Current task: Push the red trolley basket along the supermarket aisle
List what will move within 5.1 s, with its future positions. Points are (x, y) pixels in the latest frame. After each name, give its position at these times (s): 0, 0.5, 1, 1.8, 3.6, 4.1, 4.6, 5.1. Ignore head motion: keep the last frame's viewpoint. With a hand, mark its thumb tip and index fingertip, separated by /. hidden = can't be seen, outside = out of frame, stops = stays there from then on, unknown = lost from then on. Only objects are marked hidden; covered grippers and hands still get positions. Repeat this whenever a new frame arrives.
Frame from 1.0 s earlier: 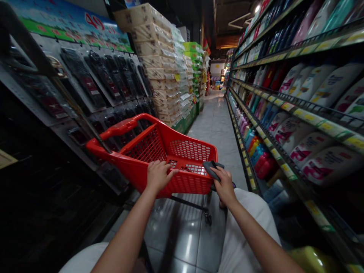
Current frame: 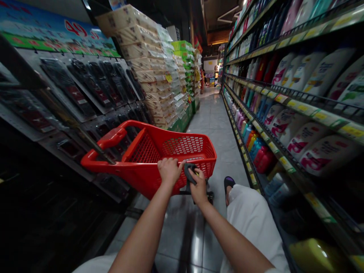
red shopping trolley: (158, 159) (155, 166) (152, 171) (150, 171) (152, 171) (151, 172) (150, 172) (148, 176)
dark grey cleaning cloth: (191, 174) (215, 161) (205, 161) (209, 160) (204, 164) (207, 156) (196, 163) (197, 158)
left hand: (185, 161)/(178, 165) (186, 167)/(180, 173) (185, 168)/(180, 173) (184, 167)/(178, 173) (182, 163)/(176, 169) stops
right hand: (194, 178)/(191, 167) (211, 168)/(211, 155) (204, 174)/(200, 157) (204, 162)/(213, 151) (203, 169)/(202, 159) (206, 164)/(208, 151) (196, 172)/(194, 156) (205, 166)/(197, 155)

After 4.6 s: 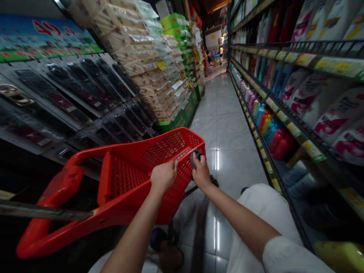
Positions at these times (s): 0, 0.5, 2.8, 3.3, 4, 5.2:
red shopping trolley: (142, 176) (140, 180) (145, 172) (145, 171) stops
dark grey cleaning cloth: (195, 159) (194, 154) (201, 168) (199, 162) (193, 154) (202, 159)
left hand: (177, 162)/(173, 169) (178, 162)/(173, 170) (180, 156)/(173, 163) (168, 164)/(166, 167) (168, 165)/(166, 171) (167, 166)/(166, 173)
right hand: (196, 168)/(192, 151) (204, 162)/(193, 150) (199, 163)/(200, 155) (198, 163)/(200, 153) (192, 165)/(193, 150) (199, 160)/(201, 150)

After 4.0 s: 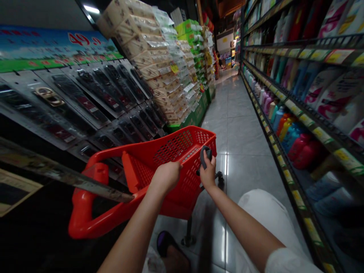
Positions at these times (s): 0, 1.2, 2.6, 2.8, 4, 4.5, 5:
dark grey cleaning cloth: (205, 156) (213, 163) (191, 160) (216, 147) (180, 177) (189, 166) (204, 155)
right hand: (204, 168)/(205, 153) (211, 163)/(213, 153) (201, 173)/(186, 161) (216, 158)/(212, 142) (187, 185)/(172, 177) (194, 175)/(180, 168) (207, 165)/(201, 150)

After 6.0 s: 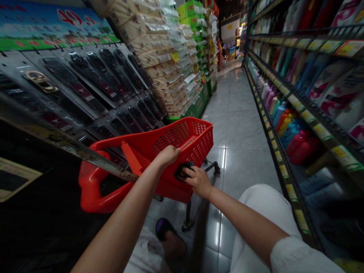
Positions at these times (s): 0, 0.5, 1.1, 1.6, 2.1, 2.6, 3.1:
dark grey cleaning cloth: (184, 171) (203, 149) (204, 157) (204, 163) (201, 162) (201, 166) (197, 166)
left hand: (180, 150)/(177, 159) (180, 152)/(178, 163) (182, 152)/(179, 163) (184, 150)/(181, 160) (185, 148)/(181, 157) (185, 147)/(181, 155) (184, 146)/(181, 152)
right hand: (189, 179)/(178, 178) (200, 156)/(204, 143) unknown

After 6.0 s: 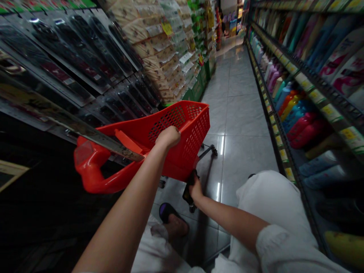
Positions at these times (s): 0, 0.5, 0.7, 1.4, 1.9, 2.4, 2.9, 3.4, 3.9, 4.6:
red shopping trolley: (158, 142) (158, 142) (157, 144) (157, 142) (159, 144) (159, 144) (159, 143) (160, 143) (158, 141) (146, 150)
dark grey cleaning cloth: hidden (190, 187) (197, 169) (198, 159) (188, 153) (192, 156) (189, 166) (189, 151) (177, 133) (180, 136)
left hand: (178, 134)/(179, 138) (179, 135)/(179, 140) (179, 136)/(179, 140) (179, 136)/(179, 140) (180, 135)/(180, 139) (180, 135)/(180, 138) (179, 134)/(179, 137) (178, 137)/(180, 137) (159, 157)/(165, 148) (131, 181)/(144, 168)

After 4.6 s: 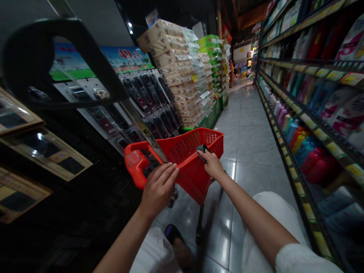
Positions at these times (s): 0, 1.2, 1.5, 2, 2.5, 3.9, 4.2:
red shopping trolley: (183, 158) (175, 158) (178, 158) stops
dark grey cleaning cloth: (202, 153) (183, 162) (215, 156) (204, 157) (195, 171) (193, 163) (202, 155)
left hand: (172, 177)/(180, 170) (142, 131)/(160, 149) (144, 131)/(161, 150) (149, 129)/(166, 150) (146, 132)/(164, 152) stops
right hand: (207, 167)/(194, 152) (192, 176)/(180, 160) (213, 163)/(216, 149) (203, 168)/(201, 155) (201, 187)/(190, 175) (197, 173)/(186, 166) (208, 166)/(198, 155)

